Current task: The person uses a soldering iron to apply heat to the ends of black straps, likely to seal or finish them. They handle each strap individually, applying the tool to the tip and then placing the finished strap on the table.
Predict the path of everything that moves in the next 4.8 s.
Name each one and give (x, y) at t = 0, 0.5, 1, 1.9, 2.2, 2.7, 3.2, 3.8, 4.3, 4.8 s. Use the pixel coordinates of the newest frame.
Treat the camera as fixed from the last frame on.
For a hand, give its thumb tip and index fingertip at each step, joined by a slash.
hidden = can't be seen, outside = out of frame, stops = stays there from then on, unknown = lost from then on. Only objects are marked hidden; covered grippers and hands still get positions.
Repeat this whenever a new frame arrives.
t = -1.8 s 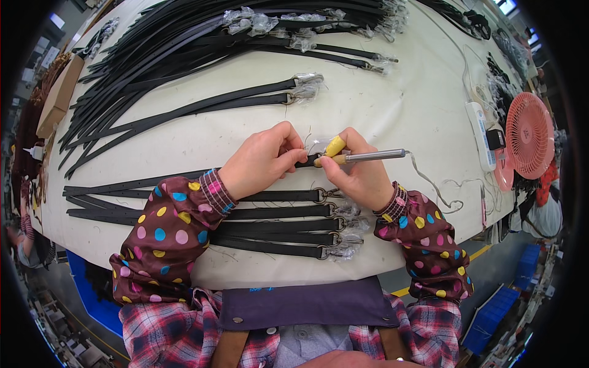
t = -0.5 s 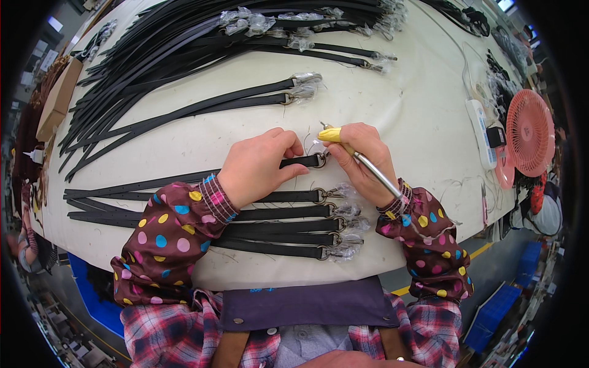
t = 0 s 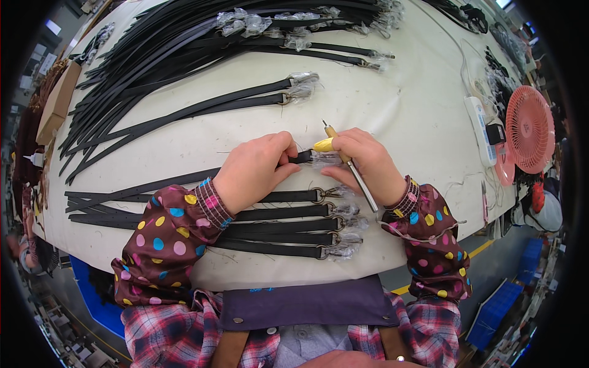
soldering iron: (352, 167) (369, 153) (360, 152) (356, 154) (355, 154) (355, 154) (377, 137) (358, 146) stops
left hand: (294, 169)/(288, 154) (302, 164)/(298, 152) (297, 151)/(288, 150) (297, 150)/(289, 150) (297, 150)/(289, 150) (298, 150)/(288, 150) (299, 159)/(294, 147) (295, 144)/(288, 146) unknown
right hand: (328, 166)/(327, 144) (334, 148)/(327, 131) (317, 158)/(327, 150) (313, 160)/(327, 152) (313, 161)/(327, 153) (313, 161)/(327, 153) (332, 138)/(342, 134) (315, 152)/(325, 144) stops

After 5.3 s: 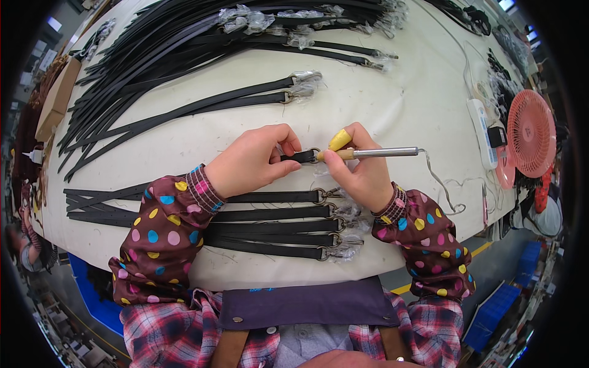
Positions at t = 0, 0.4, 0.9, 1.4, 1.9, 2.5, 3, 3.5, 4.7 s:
soldering iron: (368, 154) (364, 153) (361, 153) (358, 152) (360, 153) (349, 171) (359, 155) (354, 160) (375, 159)
black strap with metal clasp: (184, 177) (186, 176) (187, 175) (187, 175) (187, 174) (189, 177) (139, 194) (143, 195) (146, 195)
right hand: (323, 153)/(335, 146) (319, 156)/(331, 150) (316, 156)/(328, 149) (317, 156)/(327, 150) (318, 156)/(329, 149) (320, 166)/(322, 150) (321, 154)/(324, 137) (320, 155)/(324, 133) (337, 149)/(339, 148)

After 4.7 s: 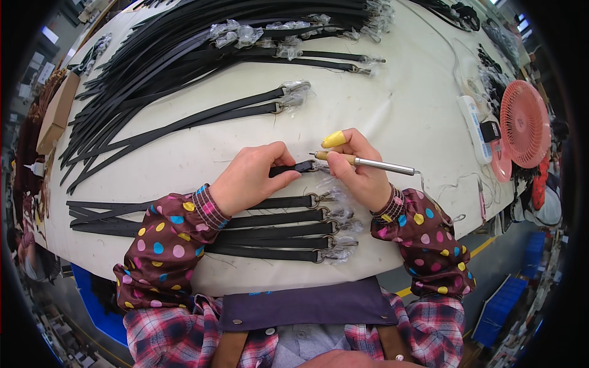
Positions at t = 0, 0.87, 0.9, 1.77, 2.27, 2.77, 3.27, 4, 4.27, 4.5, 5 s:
soldering iron: (364, 162) (357, 167) (357, 167) (356, 166) (356, 167) (358, 165) (360, 164) (344, 167) (344, 166) (343, 168) (340, 174)
left hand: (296, 177)/(287, 166) (296, 177)/(286, 167) (296, 176)/(286, 166) (297, 176)/(286, 166) (296, 175)/(286, 165) (295, 176)/(286, 165) (294, 177)/(287, 164) (297, 169)/(295, 167) (297, 164)/(295, 166) (299, 161)/(295, 167) (288, 188)/(300, 174)
right hand: (326, 154)/(329, 154) (318, 167)/(330, 160) stops

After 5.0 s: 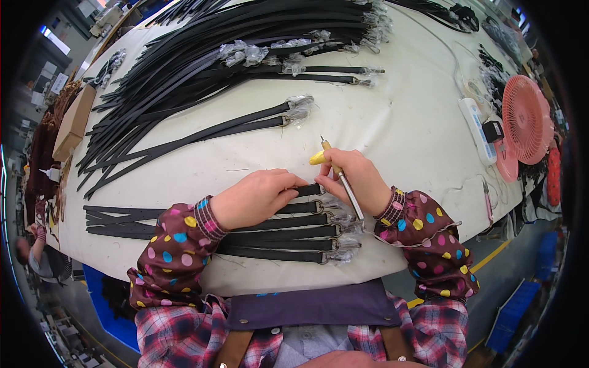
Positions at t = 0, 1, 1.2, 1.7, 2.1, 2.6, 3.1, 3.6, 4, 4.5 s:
soldering iron: (344, 180) (367, 157) (368, 156) (343, 170) (365, 160) (351, 165) (348, 167) (348, 167) (349, 167) (359, 161)
black strap with metal clasp: (160, 213) (245, 207) stops
black strap with metal clasp: (193, 137) (175, 154) (178, 159) (189, 188) (194, 188) (196, 186) stops
left hand: (295, 194)/(306, 181) (261, 126)/(254, 117) (264, 146)/(256, 142) (278, 183)/(271, 171) (300, 180)/(297, 165) (294, 165)/(288, 165) (295, 164)/(289, 165) (296, 165)/(289, 165) (295, 163)/(289, 163) (298, 169)/(294, 164)
right hand: (320, 178)/(323, 164) (344, 147)/(344, 139) (346, 142)/(343, 132) (323, 172)/(320, 153) (328, 158)/(326, 150) (311, 173)/(322, 165) (310, 175)/(321, 166) (310, 174)/(321, 166) (310, 171)/(321, 163) (317, 165)/(328, 158)

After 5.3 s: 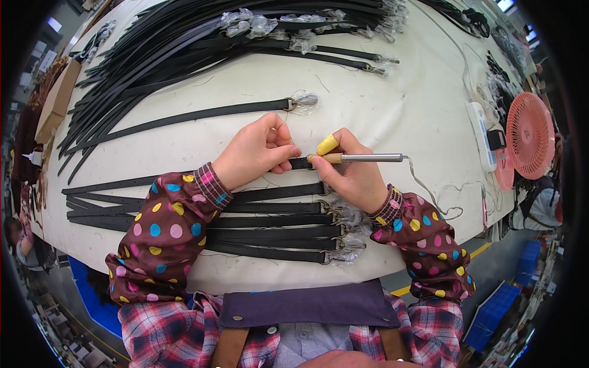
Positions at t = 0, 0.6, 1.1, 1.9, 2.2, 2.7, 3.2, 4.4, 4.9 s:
soldering iron: (355, 158) (352, 157) (353, 157) (353, 172) (370, 161) (358, 160) stops
black strap with metal clasp: (155, 179) (153, 180) (153, 179) (189, 176) (191, 176) (188, 176) (187, 176) (153, 182) (170, 179)
left hand: (298, 148)/(286, 141) (298, 147)/(286, 142) (296, 151)/(285, 140) (290, 173)/(287, 160) (299, 169)/(297, 157) (299, 160)/(292, 158) (299, 160)/(292, 157) (296, 140)/(290, 143) unknown
right hand: (313, 161)/(325, 153) (312, 161)/(324, 153) (312, 160)/(323, 152) (331, 157)/(331, 147) (326, 159)/(329, 146) (315, 165)/(327, 156) (315, 166)/(326, 158) (314, 161)/(327, 153) (314, 161)/(325, 153)

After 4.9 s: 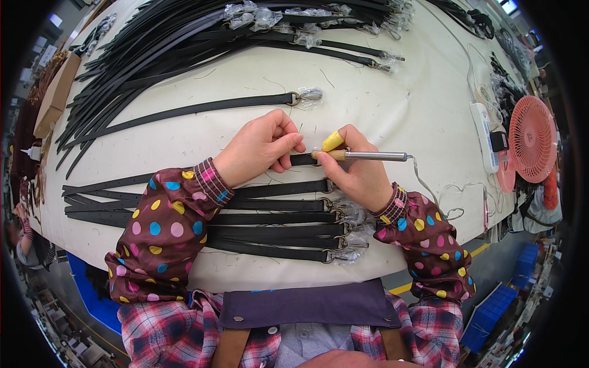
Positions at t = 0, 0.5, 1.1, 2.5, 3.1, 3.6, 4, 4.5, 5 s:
soldering iron: (360, 155) (354, 167) (358, 161) (363, 154) (364, 158) (382, 149) (365, 154) stops
black strap with metal clasp: (170, 175) (188, 172) (186, 165) (280, 175) stops
black strap with metal clasp: (188, 110) (188, 110) (188, 110) (188, 175) (188, 169) stops
right hand: (317, 158)/(329, 150) (332, 160)/(329, 146) (328, 151)/(330, 140) (340, 143)/(345, 129) (344, 147)/(342, 134) (333, 153)/(338, 144) (322, 158)/(336, 149) stops

